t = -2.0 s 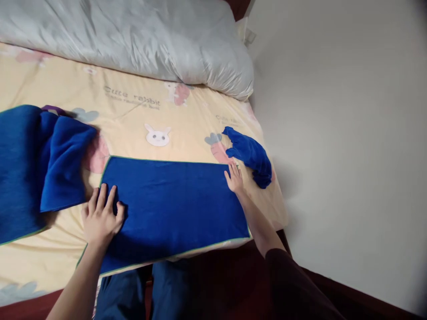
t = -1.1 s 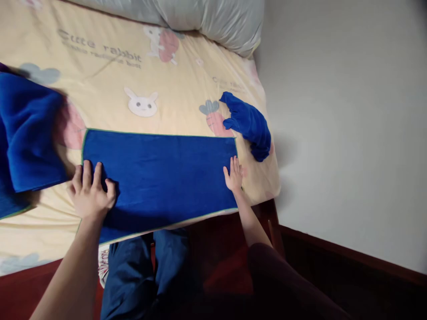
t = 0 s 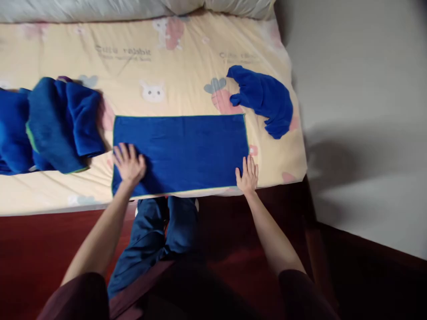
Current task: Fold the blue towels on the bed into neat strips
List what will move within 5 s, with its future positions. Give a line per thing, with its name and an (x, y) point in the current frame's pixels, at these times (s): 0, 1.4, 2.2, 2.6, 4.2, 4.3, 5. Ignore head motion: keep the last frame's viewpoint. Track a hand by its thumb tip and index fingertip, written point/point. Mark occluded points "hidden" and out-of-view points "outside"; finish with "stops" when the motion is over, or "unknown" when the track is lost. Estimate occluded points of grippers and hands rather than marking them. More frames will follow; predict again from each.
blue towel with green trim: (181, 154) (181, 154) (181, 154) (181, 154) (180, 160) (177, 159) (57, 154)
left hand: (148, 156)/(137, 144) (161, 231)/(167, 223) (186, 198)/(186, 197) (186, 198)/(185, 198) (178, 198)/(177, 197) (172, 201)/(171, 201) unknown
right hand: (239, 169)/(246, 157) (179, 243)/(177, 230) (181, 246)/(180, 225) (195, 234)/(193, 229) (182, 103)/(182, 101) (183, 97)/(184, 94) unknown

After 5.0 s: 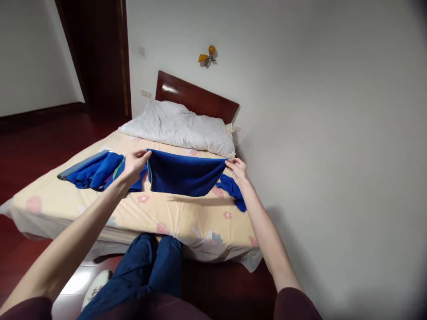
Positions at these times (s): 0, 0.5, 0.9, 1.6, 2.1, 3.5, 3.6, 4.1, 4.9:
blue towel with green trim: (185, 172) (192, 180) (199, 199) (193, 181) (182, 198) (178, 211) (178, 211) (179, 211) (179, 202)
left hand: (154, 149)/(150, 152) (163, 143)/(156, 142) (162, 168)/(159, 166) (172, 153)/(169, 151) (153, 199)/(152, 195) (163, 183)/(162, 185) (162, 182)/(161, 183) (165, 185)/(164, 184) (174, 188)/(174, 181)
right hand: (225, 161)/(232, 161) (236, 176)/(241, 174) (246, 207)/(248, 204) (229, 181)/(233, 181) (203, 219)/(207, 220) (202, 193)/(204, 195) (205, 193)/(205, 196) unknown

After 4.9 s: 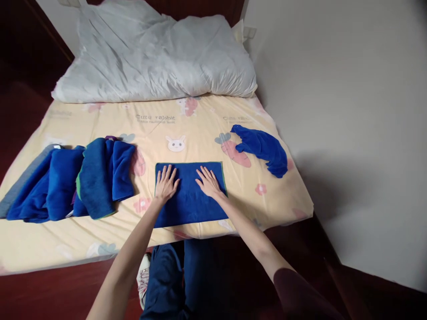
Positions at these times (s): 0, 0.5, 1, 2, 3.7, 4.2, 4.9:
blue towel with green trim: (190, 193) (190, 193) (190, 193) (190, 193) (190, 193) (191, 208) (192, 206)
left hand: (176, 179)/(173, 168) (169, 232)/(165, 216) (155, 230)/(166, 219) (182, 218)/(179, 205) (154, 229)/(162, 215) (154, 247)/(161, 238) (152, 242)/(153, 242)
right hand: (199, 177)/(199, 167) (210, 215)/(209, 201) (230, 221)/(223, 218) (194, 215)/(197, 200) unknown

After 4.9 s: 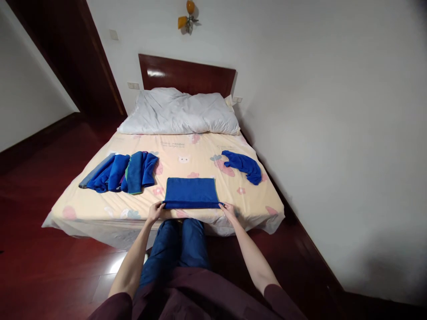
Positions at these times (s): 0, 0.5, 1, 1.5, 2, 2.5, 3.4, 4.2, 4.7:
left hand: (166, 204)/(165, 208) (166, 203)/(165, 208) (165, 206)/(164, 211) (165, 204)/(163, 211) (165, 204)/(164, 210) (165, 204)/(163, 209) (164, 215)/(170, 205) (160, 216)/(166, 210) (160, 206)/(160, 208)
right hand: (219, 204)/(219, 204) (218, 201)/(222, 207) (216, 202)/(220, 208) (216, 200)/(218, 206) (216, 203)/(218, 208) (215, 203)/(218, 205) (216, 212)/(212, 204) (223, 213)/(216, 208) (219, 206)/(218, 208)

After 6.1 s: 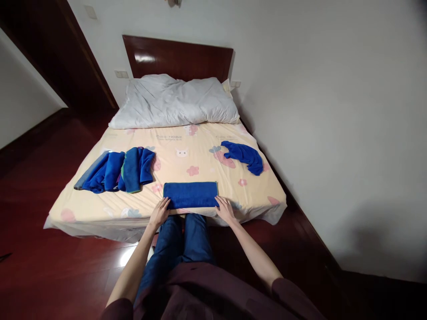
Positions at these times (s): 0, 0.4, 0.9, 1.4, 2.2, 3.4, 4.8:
left hand: (168, 209)/(171, 200) (166, 209)/(171, 198) (160, 211)/(167, 204) (162, 202)/(161, 205) (160, 204)/(158, 204) (166, 208)/(172, 198) (164, 191)/(164, 193)
right hand: (217, 206)/(214, 197) (219, 206)/(214, 197) (224, 207)/(217, 202) (220, 200)/(219, 203) (220, 198)/(220, 204) (217, 204)/(211, 195) (214, 187)/(218, 194)

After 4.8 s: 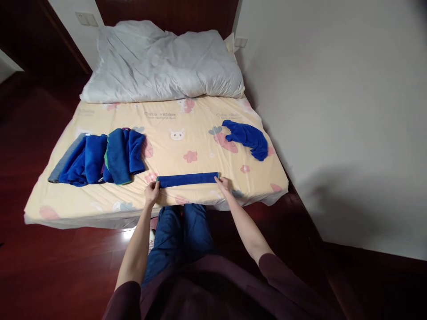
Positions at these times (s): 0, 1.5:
left hand: (158, 182)/(159, 183) (185, 183)/(183, 173)
right hand: (215, 176)/(218, 183) (188, 182)/(186, 173)

